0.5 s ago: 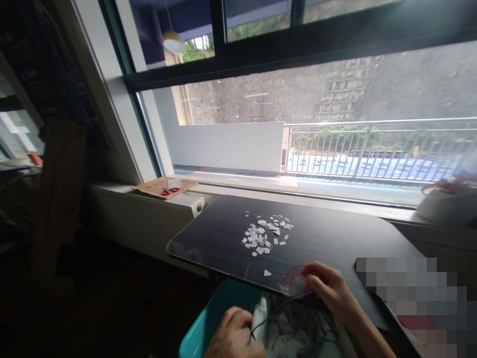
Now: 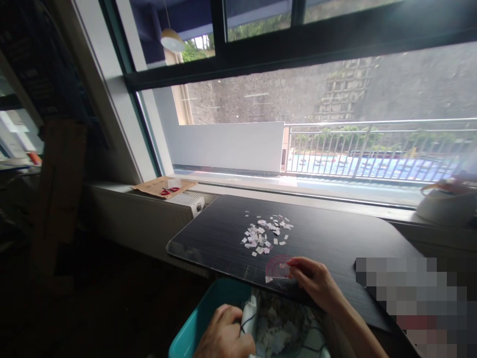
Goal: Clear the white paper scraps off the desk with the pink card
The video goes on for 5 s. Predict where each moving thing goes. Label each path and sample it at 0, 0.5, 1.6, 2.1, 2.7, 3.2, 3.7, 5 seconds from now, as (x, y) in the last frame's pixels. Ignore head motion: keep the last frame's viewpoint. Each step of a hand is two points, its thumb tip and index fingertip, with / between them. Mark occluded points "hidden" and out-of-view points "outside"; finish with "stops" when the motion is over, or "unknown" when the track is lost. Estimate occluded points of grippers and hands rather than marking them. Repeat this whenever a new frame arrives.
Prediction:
pink translucent card: (279, 267) (285, 259) (282, 247) (274, 248) (273, 249) (278, 255) (279, 256) (277, 253)
teal bin with white liner: (242, 320) hidden (265, 321) (263, 321) (262, 322) (263, 322) (261, 325) (267, 317)
right hand: (291, 269)/(286, 268) (297, 263)/(293, 258) (293, 251)/(289, 248) (287, 251)/(283, 249) (286, 253)/(282, 250) (290, 255)/(285, 254) stops

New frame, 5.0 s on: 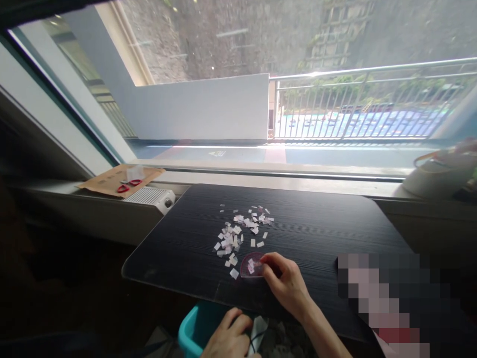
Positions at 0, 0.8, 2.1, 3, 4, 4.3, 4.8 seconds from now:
pink translucent card: (252, 265) (252, 266) (247, 278) (247, 272) (237, 278) (240, 286) (271, 265)
teal bin with white liner: (242, 334) (243, 338) (239, 341) (240, 342) (239, 341) (238, 342) (246, 349)
left hand: (261, 355)/outside outside outside outside outside outside outside
right hand: (266, 266)/(260, 267) (266, 265)/(261, 266) (261, 282)/(259, 281) (259, 279)/(257, 276) (251, 284)/(247, 285) (254, 290)/(250, 291) (283, 272)/(281, 267)

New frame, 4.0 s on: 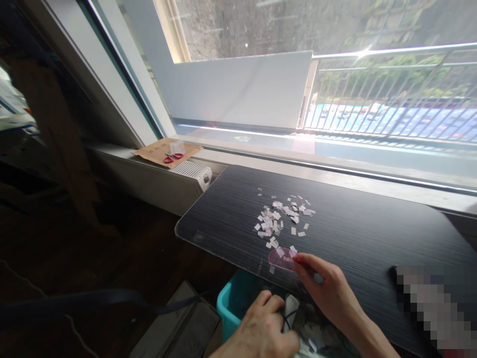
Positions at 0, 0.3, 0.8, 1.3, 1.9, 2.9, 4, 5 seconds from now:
pink translucent card: (282, 259) (285, 266) (318, 254) (311, 253) (316, 264) (315, 290) (310, 268) (283, 227)
teal bin with white liner: (277, 313) (277, 314) (286, 322) (271, 328) (260, 319) (265, 327) (271, 323) (268, 309)
left hand: (292, 347)/(283, 340) (292, 348)/(284, 341) outside outside (261, 347)/(259, 357) outside (278, 352)/outside (276, 334)/(263, 341)
right hand: (298, 267)/(292, 267) (301, 273)/(295, 273) (333, 264)/(328, 258) (326, 264)/(319, 257) (329, 269)/(324, 266) (336, 298)/(329, 293) (324, 278)/(320, 275) (295, 230)/(288, 231)

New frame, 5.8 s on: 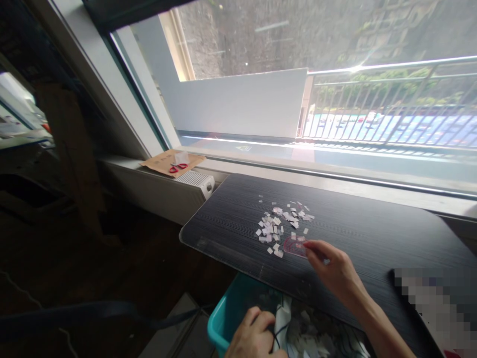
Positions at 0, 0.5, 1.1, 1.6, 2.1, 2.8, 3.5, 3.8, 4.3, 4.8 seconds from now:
pink translucent card: (295, 247) (291, 246) (295, 250) (301, 251) (298, 241) (302, 245) (299, 250) (292, 256) (296, 255) (303, 246)
left hand: (283, 351)/outside (283, 354)/outside (287, 357)/outside (285, 353)/outside (289, 357)/outside outside (289, 355)/outside (290, 356)/outside (286, 357)/outside (282, 357)/(275, 357)
right hand: (307, 250)/(301, 248) (305, 251)/(299, 249) (307, 252)/(302, 251) (313, 252)/(309, 251) (309, 244)/(304, 242) (314, 246)/(309, 245) (310, 252)/(304, 251) (305, 257)/(299, 257) (307, 257)/(301, 258) (317, 252)/(311, 252)

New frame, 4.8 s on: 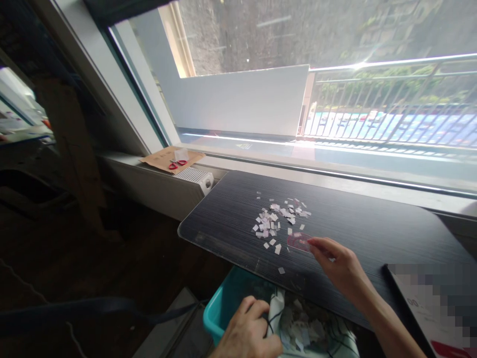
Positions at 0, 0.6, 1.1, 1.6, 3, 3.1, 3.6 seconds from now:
pink translucent card: (299, 242) (302, 255) (300, 257) (302, 245) (294, 248) (290, 246) (284, 235)
teal bin with white liner: (272, 314) (285, 320) (285, 320) (285, 318) (276, 315) (268, 312) (256, 310)
left hand: (276, 346)/(269, 347) (301, 347)/(289, 349) (298, 350)/(291, 349) (298, 349)/(292, 348) (281, 346)/(272, 346) (275, 346)/(266, 345) (262, 336)/(255, 334)
right hand: (313, 247)/(307, 247) (318, 260)/(311, 259) (315, 264)/(308, 264) (315, 254)/(309, 253) (307, 253)/(302, 252) (304, 251)/(298, 250) (297, 240)/(291, 239)

